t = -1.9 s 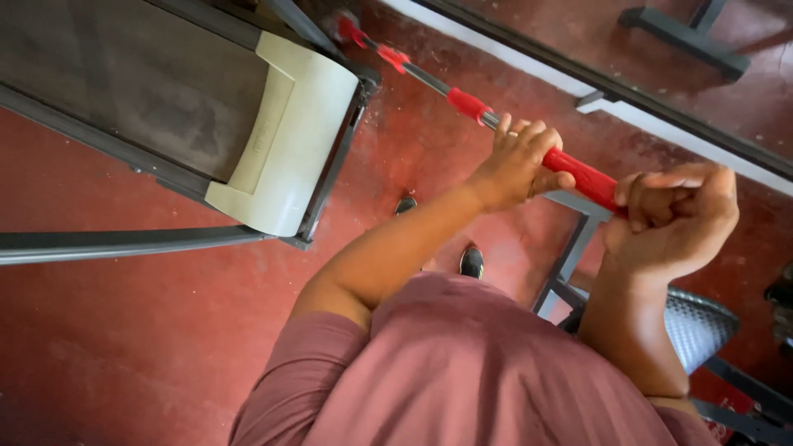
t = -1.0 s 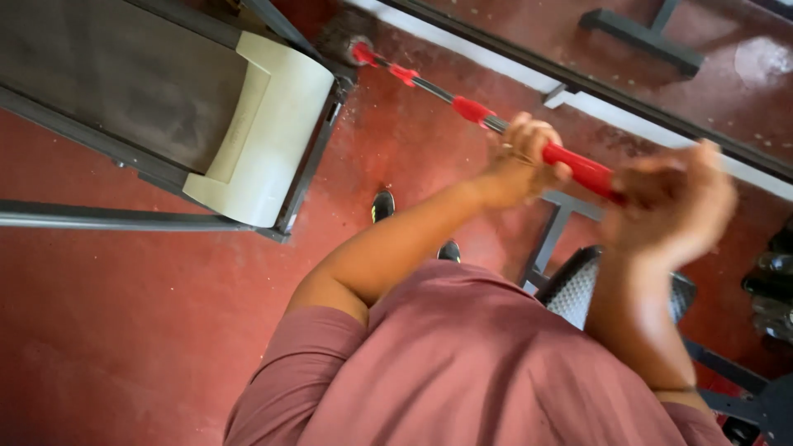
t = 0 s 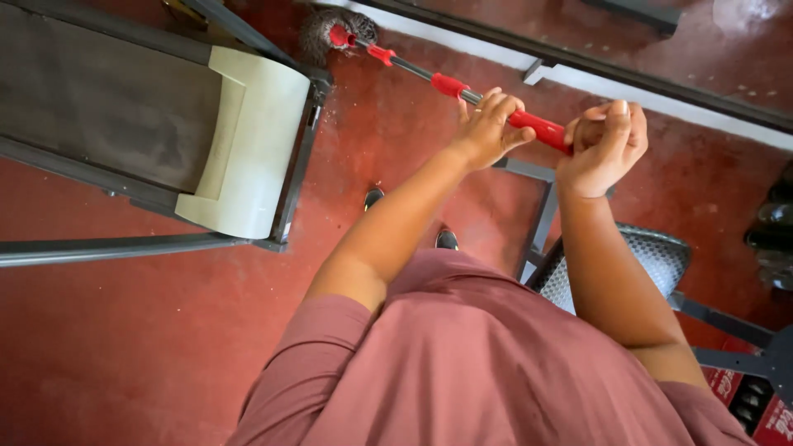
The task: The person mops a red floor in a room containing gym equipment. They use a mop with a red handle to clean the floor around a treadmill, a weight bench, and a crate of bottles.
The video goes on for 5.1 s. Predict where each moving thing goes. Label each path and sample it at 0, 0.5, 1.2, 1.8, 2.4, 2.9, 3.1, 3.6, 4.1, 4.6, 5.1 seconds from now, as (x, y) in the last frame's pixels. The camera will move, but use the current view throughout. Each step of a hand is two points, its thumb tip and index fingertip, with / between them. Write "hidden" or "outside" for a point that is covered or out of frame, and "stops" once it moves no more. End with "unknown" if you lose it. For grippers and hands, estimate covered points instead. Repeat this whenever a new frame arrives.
red-handled string mop: (449, 85) (443, 132) (581, 221) (480, 233) (324, 202) (366, 257) (420, 304) (519, 336) (521, 317) (470, 284) (360, 203)
left hand: (535, 136)/(518, 117) (517, 202)/(508, 163) (650, 293)/(639, 269) (525, 316)/(519, 276) (378, 262)/(386, 224) (417, 285)/(424, 242) (463, 330)/(471, 284) (524, 379)/(533, 340) (534, 381)/(538, 344) (496, 364)/(495, 320) (389, 249)/(391, 218)
right hand: (622, 111)/(595, 123) (586, 191)/(544, 205) outside/(750, 370) (616, 431)/(584, 409) (361, 322)/(357, 326) (406, 398)/(391, 403) outside outside outside outside (393, 303)/(381, 310)

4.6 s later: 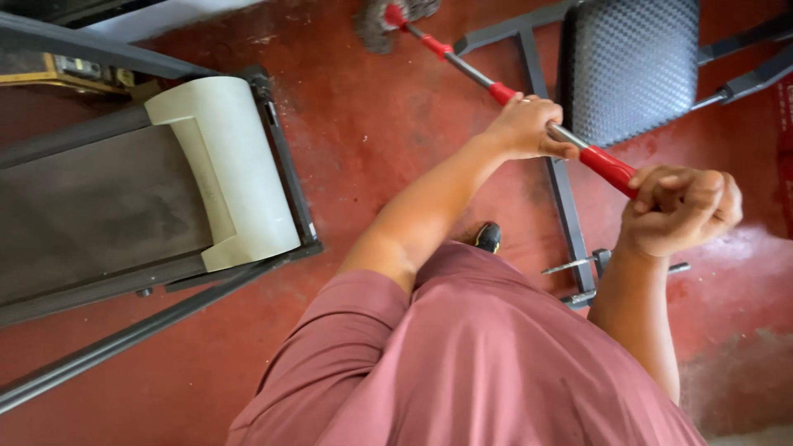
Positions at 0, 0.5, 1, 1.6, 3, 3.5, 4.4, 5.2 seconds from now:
red-handled string mop: (502, 93) (354, 103) (446, 91) (557, 86) (457, 178) (570, 219) (489, 248) (373, 335)
left hand: (573, 161)/(545, 135) (407, 148)/(392, 126) (474, 136)/(464, 91) (586, 149)/(568, 120) (503, 206)/(487, 168) (571, 251)/(563, 211) (569, 291)/(536, 256) (422, 356)/(416, 307)
right hand: (717, 180)/(679, 201) (442, 154)/(435, 170) (551, 135)/(539, 169) (698, 172)/(664, 191) (633, 219)/(597, 234) (695, 355)/(655, 347) (740, 370)/(698, 367) outside

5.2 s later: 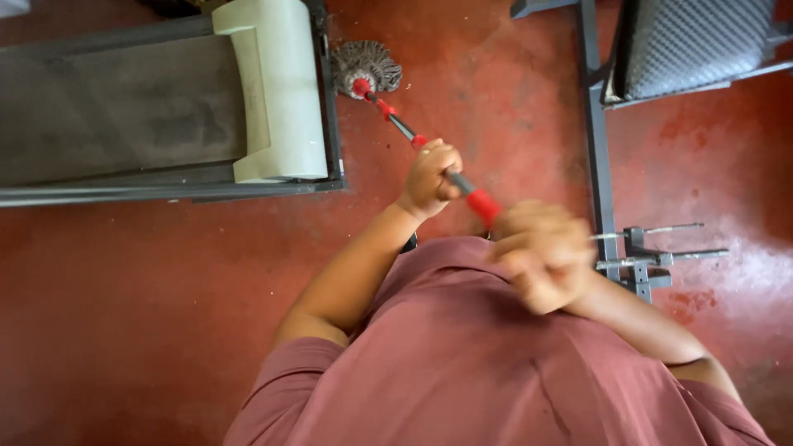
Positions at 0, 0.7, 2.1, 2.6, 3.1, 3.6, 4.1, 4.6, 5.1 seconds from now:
red-handled string mop: (420, 144) (391, 120) (537, 178) (663, 173) (607, 181) (477, 196) (427, 170) (441, 229) (500, 352)
left hand: (458, 208)/(455, 178) (409, 182)/(414, 148) (552, 229)/(557, 184) (669, 235)/(660, 198) (621, 263)/(621, 222) (530, 275)/(509, 234) (490, 212)/(474, 182) (477, 252)/(463, 216) (492, 312)/(487, 308)
right hand: (511, 263)/(495, 268) (425, 219)/(428, 229) (650, 301)/(618, 316) (763, 283)/(729, 292) (721, 348)/(681, 342) (652, 374)/(621, 371) (617, 228)/(571, 233) (538, 328)/(533, 336) outside

